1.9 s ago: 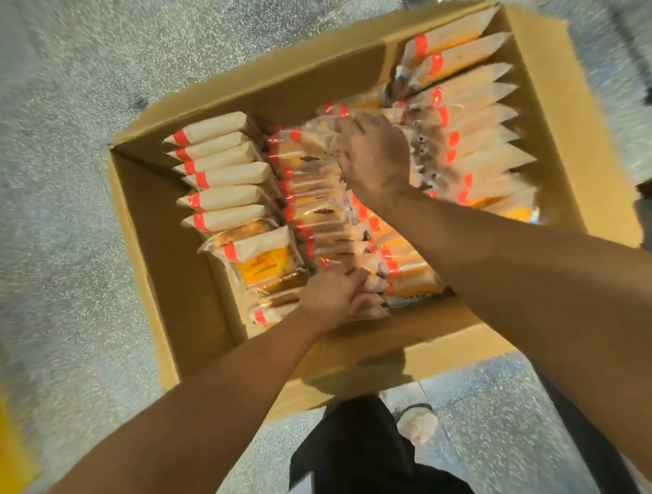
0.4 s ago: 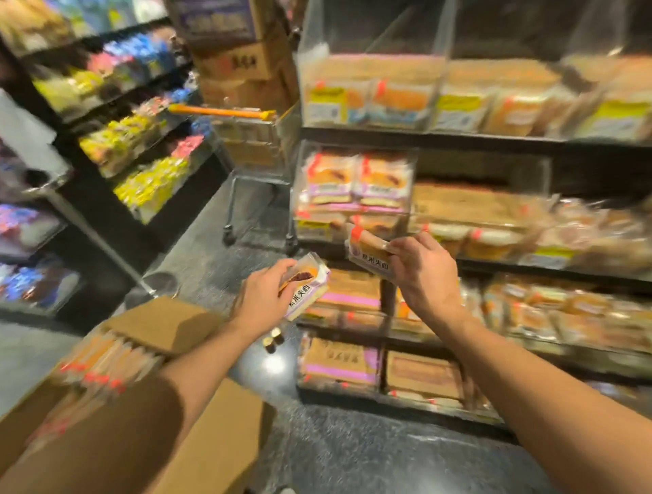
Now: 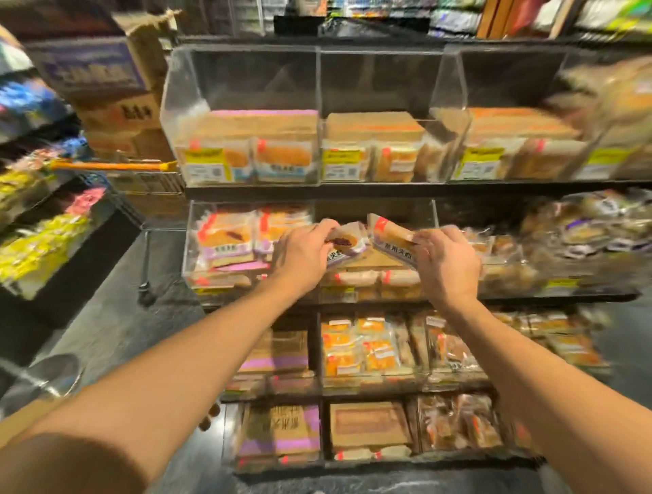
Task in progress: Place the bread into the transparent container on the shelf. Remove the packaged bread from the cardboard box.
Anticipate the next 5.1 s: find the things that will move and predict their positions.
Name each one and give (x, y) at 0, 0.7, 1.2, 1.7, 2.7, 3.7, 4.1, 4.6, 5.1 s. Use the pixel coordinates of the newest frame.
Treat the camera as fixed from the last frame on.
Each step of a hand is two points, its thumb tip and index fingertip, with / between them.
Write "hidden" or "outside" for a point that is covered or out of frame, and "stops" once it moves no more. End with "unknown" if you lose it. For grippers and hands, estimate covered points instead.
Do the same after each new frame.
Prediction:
purple-label bread packet: (344, 242) (362, 218) (346, 213) (346, 216) (343, 215) stops
purple-label bread packet: (394, 239) (391, 220) (381, 218) (390, 216) (392, 214) hidden hidden hidden hidden
left hand: (331, 246)/(335, 227) (351, 221)/(355, 217) (364, 236)/(367, 223) (376, 244)/(375, 216) (361, 244)/(357, 217) (226, 419)/(197, 398) outside outside outside
right hand: (423, 247)/(419, 240) (409, 223)/(402, 219) (397, 221)/(399, 219) (397, 231)/(394, 209) (372, 235)/(386, 212) (250, 424)/(238, 386) outside outside outside

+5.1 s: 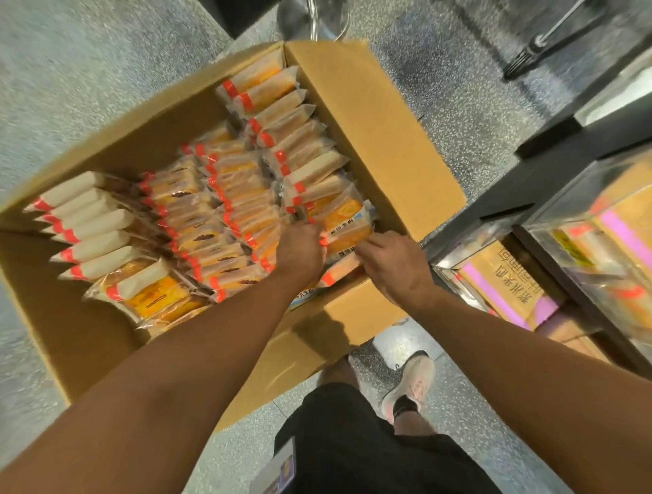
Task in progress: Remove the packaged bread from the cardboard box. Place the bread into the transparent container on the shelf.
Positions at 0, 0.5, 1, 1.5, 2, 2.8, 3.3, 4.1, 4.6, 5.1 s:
blue-label bread packet: (346, 230) (499, 170) hidden hidden hidden hidden hidden hidden hidden hidden
blue-label bread packet: (343, 269) (493, 251) hidden hidden hidden hidden hidden hidden hidden hidden
left hand: (317, 243)/(326, 234) (437, 165)/(461, 154) unknown
right hand: (366, 260)/(367, 260) (553, 251)/(533, 236) unknown

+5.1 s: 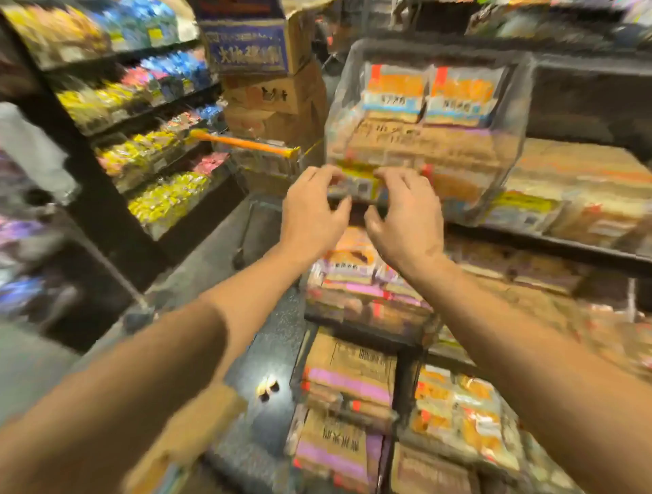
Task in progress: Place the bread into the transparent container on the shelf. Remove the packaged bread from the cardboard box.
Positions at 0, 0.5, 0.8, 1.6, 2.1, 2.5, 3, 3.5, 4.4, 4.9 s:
blue-label bread packet: hidden hidden outside (132, 482) (117, 483) (128, 430) (337, 195) (411, 77) (405, 82) (399, 80)
blue-label bread packet: hidden hidden hidden outside outside (139, 473) (373, 250) (470, 68) (457, 85) (462, 80)
left hand: (347, 201)/(343, 179) (154, 458)/(149, 441) outside outside outside (107, 438)/(111, 418) (303, 191)/(305, 179) (379, 61)/(391, 60) (392, 77)/(395, 72) (407, 112)/(404, 88)
right hand: (372, 209)/(377, 177) (189, 446)/(182, 413) outside/(106, 488) outside outside (181, 458)/(181, 446) (408, 258)/(399, 246) (496, 84)/(496, 72) (472, 95)/(477, 89) (456, 95)/(459, 79)

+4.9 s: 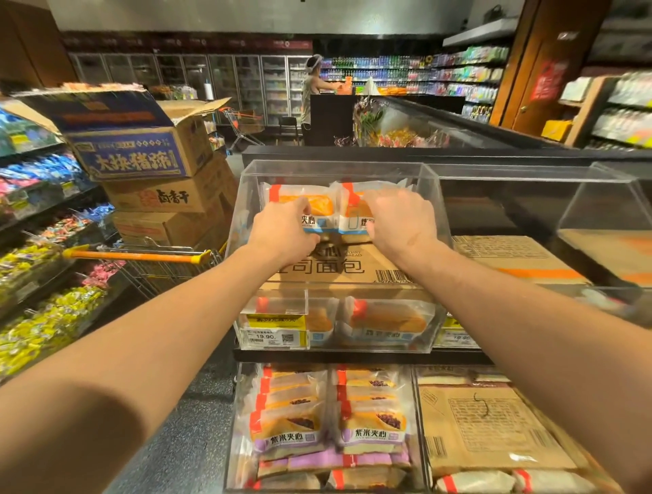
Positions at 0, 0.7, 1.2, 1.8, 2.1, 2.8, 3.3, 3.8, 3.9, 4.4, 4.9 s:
blue-label bread packet: hidden hidden hidden hidden hidden outside outside outside outside outside (567, 372)
left hand: (319, 236)/(310, 210) (321, 242)/(304, 207) (326, 239)/(309, 207) outside outside outside outside outside outside outside (561, 368)/(539, 364)
right hand: (367, 216)/(366, 199) (353, 239)/(349, 204) (345, 244)/(350, 212) outside/(220, 484) outside outside outside outside outside outside outside

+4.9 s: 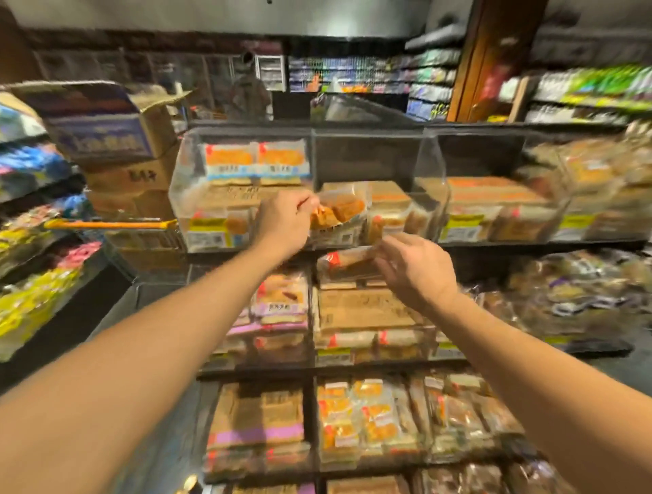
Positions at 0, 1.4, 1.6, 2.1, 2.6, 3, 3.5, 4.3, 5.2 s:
blue-label bread packet: (337, 213) (350, 164) (350, 164) (351, 163) (349, 165) stops
blue-label bread packet: (348, 264) (387, 161) (388, 160) (388, 161) (384, 167) (387, 161) stops
left hand: (315, 197)/(319, 206) (347, 165)/(324, 138) (350, 163)/(322, 138) (334, 163)/(333, 149) (332, 170)/(335, 150) (361, 178)/(359, 154) (358, 178)/(356, 165) (343, 197)/(345, 182) outside
right hand: (374, 261)/(378, 255) (398, 151)/(411, 148) (399, 148)/(411, 148) (404, 147)/(412, 148) (405, 152)/(410, 149) (404, 157)/(416, 149) (388, 172)/(397, 149) (367, 199)/(373, 176) outside

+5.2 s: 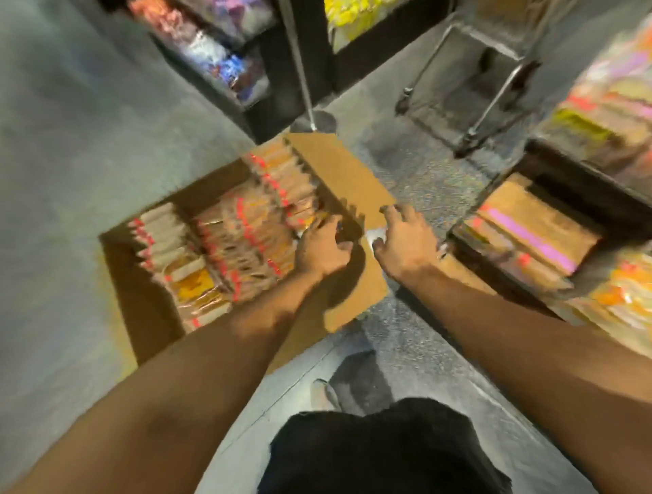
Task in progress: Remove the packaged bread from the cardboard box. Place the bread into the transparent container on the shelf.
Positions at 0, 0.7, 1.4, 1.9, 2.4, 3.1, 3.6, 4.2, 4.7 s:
blue-label bread packet: hidden (298, 197) (307, 209) (299, 188) (325, 152) outside hidden outside outside
blue-label bread packet: hidden (305, 220) (315, 235) (307, 214) (319, 199) outside hidden hidden hidden
left hand: (351, 243)/(343, 223) (290, 219)/(285, 208) (294, 220)/(296, 215) (286, 199)/(287, 188) (312, 154)/(315, 139) outside unknown
right hand: (376, 243)/(383, 215) (316, 220)/(314, 206) (325, 229)/(320, 228) (319, 218)/(312, 211) (341, 199)/(341, 187) outside unknown

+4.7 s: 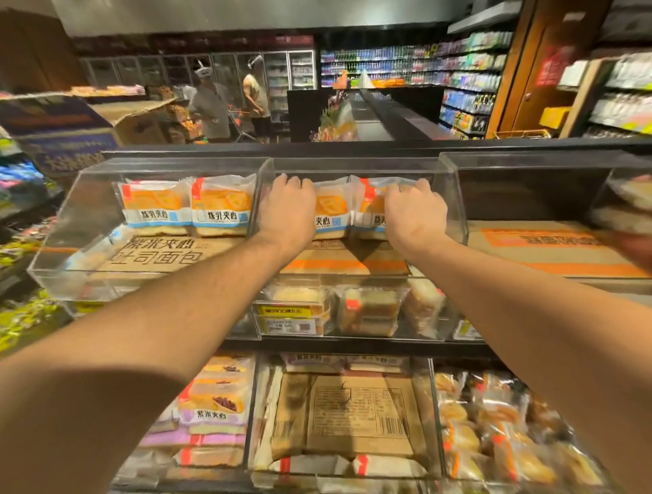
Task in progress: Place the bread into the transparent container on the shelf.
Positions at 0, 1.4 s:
blue-label bread packet: (324, 209) (294, 233)
blue-label bread packet: (380, 207) (372, 231)
left hand: (305, 207)/(303, 193) (296, 281)/(291, 266)
right hand: (397, 217)/(398, 191) (338, 286)/(340, 256)

